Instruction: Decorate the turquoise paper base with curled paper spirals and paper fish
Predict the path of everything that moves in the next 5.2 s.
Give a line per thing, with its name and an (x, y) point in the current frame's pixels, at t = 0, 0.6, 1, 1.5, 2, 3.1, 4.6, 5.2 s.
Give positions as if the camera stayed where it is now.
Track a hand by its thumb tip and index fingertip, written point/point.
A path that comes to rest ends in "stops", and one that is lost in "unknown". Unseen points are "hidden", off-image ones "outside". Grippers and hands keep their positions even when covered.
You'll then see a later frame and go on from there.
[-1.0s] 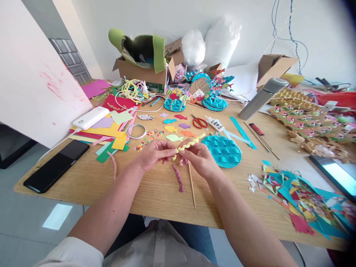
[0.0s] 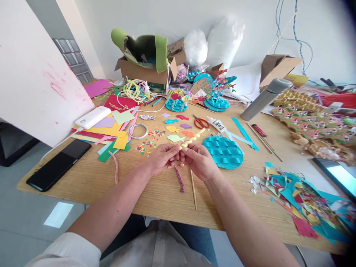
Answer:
yellow paper spiral: (192, 139) (192, 138) (191, 140) (192, 141) (192, 141) (180, 149) (177, 151) (177, 148)
left hand: (183, 146)/(176, 159) (182, 143)/(177, 158) (183, 147)/(182, 144) (181, 145)/(180, 146) (182, 144)/(180, 149) (169, 153)/(164, 156) (165, 149)/(168, 147) (178, 147)/(175, 144)
right hand: (182, 148)/(181, 153) (181, 146)/(184, 153) (181, 146)/(183, 149) (178, 146)/(182, 146) (183, 145)/(181, 147) (176, 158)/(182, 164) (173, 163)/(176, 168) (179, 145)/(181, 148)

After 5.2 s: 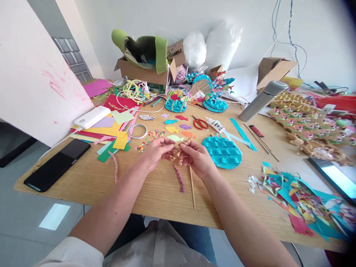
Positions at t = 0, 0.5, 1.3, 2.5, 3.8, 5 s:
right hand: (180, 145)/(181, 148) (180, 147)/(181, 147) (176, 147)/(178, 150) (178, 147)/(179, 147) (189, 140)/(187, 142) (189, 138)/(189, 141)

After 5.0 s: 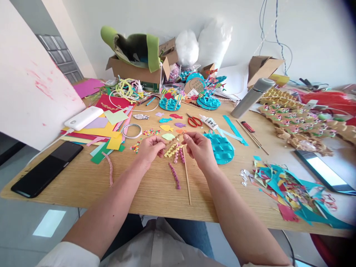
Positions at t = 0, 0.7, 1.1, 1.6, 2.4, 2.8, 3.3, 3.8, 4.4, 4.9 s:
yellow paper spiral: (173, 148) (172, 149) hidden hidden (166, 151) stops
purple paper spiral: (175, 176) (175, 176) (175, 176) (175, 176) (175, 176) (176, 178) (177, 164) (171, 150) (167, 140) (166, 141)
pink paper spiral: (177, 156) (177, 154) (178, 147) (177, 145) (176, 153) (181, 148) hidden hidden hidden hidden
left hand: (166, 145)/(164, 145) (165, 151)/(166, 151) (180, 155)/(178, 152) (176, 154)/(177, 157) (165, 149)/(166, 151) (173, 172)/(181, 173) (172, 164)/(177, 166) (168, 149)/(172, 151) (171, 142)/(168, 140) (172, 142)/(168, 140)
right hand: (183, 136)/(183, 139) (180, 149)/(184, 155) (176, 145)/(182, 151) (175, 146)/(178, 152) (180, 149)/(184, 158) (185, 147)/(185, 154) (179, 149)/(183, 156) (172, 152)/(173, 159) (168, 150)/(169, 154) (167, 151)/(170, 157)

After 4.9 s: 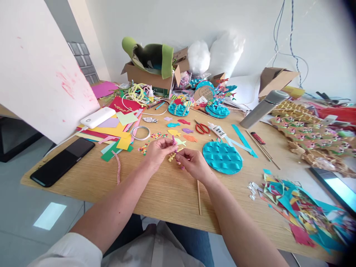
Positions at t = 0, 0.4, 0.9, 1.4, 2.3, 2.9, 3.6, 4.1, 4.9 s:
purple paper spiral: (175, 145) (181, 151) (182, 156) (183, 157) stops
light pink paper strip: (119, 165) (119, 165) (117, 170) (142, 152) (175, 149) (176, 154) (174, 137) (176, 148) (173, 130)
wooden skewer: (199, 193) (199, 193) (199, 193) (199, 193) (199, 193) (199, 193) (199, 193) (202, 186) (195, 135)
left hand: (180, 147)/(176, 144) (179, 143)/(176, 137) (125, 162)/(115, 170) (138, 170)/(136, 177) (165, 158)/(161, 156) (170, 154)/(167, 154) (177, 129)/(174, 127) (171, 130)/(169, 128) (163, 125)/(157, 126)
right hand: (174, 155)/(177, 161) (178, 154)/(181, 159) (182, 153)/(188, 160) (173, 158)/(173, 160) (193, 143)/(193, 145) (187, 145)/(187, 153) (195, 140)/(195, 151) (201, 172)/(199, 175) (191, 140)/(190, 145)

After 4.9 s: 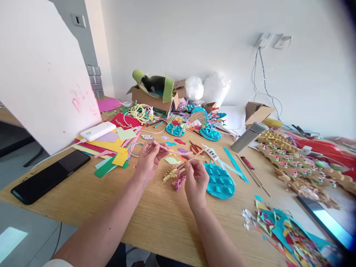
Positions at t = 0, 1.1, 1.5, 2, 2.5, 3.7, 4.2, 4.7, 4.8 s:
light pink paper strip: (171, 151) (198, 165) (197, 182) (198, 188) (191, 191) (197, 193) (199, 195) stops
wooden skewer: (191, 159) (185, 167) (185, 159) (187, 166) (167, 151) (169, 174) (171, 173) stops
left hand: (163, 146)/(157, 146) (179, 169)/(184, 166) (179, 165)/(181, 162) (184, 173)/(184, 170) (172, 154)/(168, 153) (181, 166)/(183, 159) stops
right hand: (187, 161)/(186, 166) (212, 158)/(204, 163) (196, 156)/(195, 156) (193, 156)/(192, 161) (182, 160)/(181, 163) (189, 158)/(188, 162) (187, 160)/(187, 164) stops

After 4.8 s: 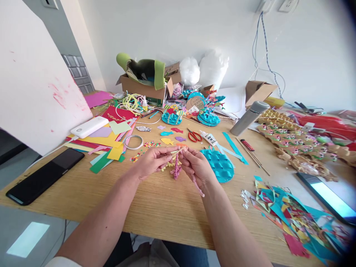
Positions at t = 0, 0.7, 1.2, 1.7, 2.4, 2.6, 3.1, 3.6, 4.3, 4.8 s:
light pink paper strip: (195, 182) (191, 181) (192, 182) (191, 182) (185, 180) (184, 180) (184, 182) (185, 182) (181, 174) (180, 180)
wooden skewer: (164, 159) (164, 161) (157, 159) (159, 158) (162, 154) (161, 154) (161, 155) (162, 155) (159, 156) (152, 162)
left hand: (176, 157)/(180, 148) (174, 153)/(179, 145) (167, 155)/(181, 148) (171, 154)/(181, 150) (176, 153)/(170, 156) (175, 153)/(169, 155) (176, 152)/(171, 156) (175, 152)/(171, 157) (172, 148)/(166, 152) (170, 150)/(167, 158)
right hand: (181, 149)/(183, 154) (180, 148)/(182, 153) (180, 147)/(183, 155) (178, 147)/(182, 155) (173, 151)/(174, 157) (172, 152)/(173, 157) (174, 152)/(175, 156) (173, 153)/(174, 157) (171, 152)/(173, 158) (171, 155)/(173, 163)

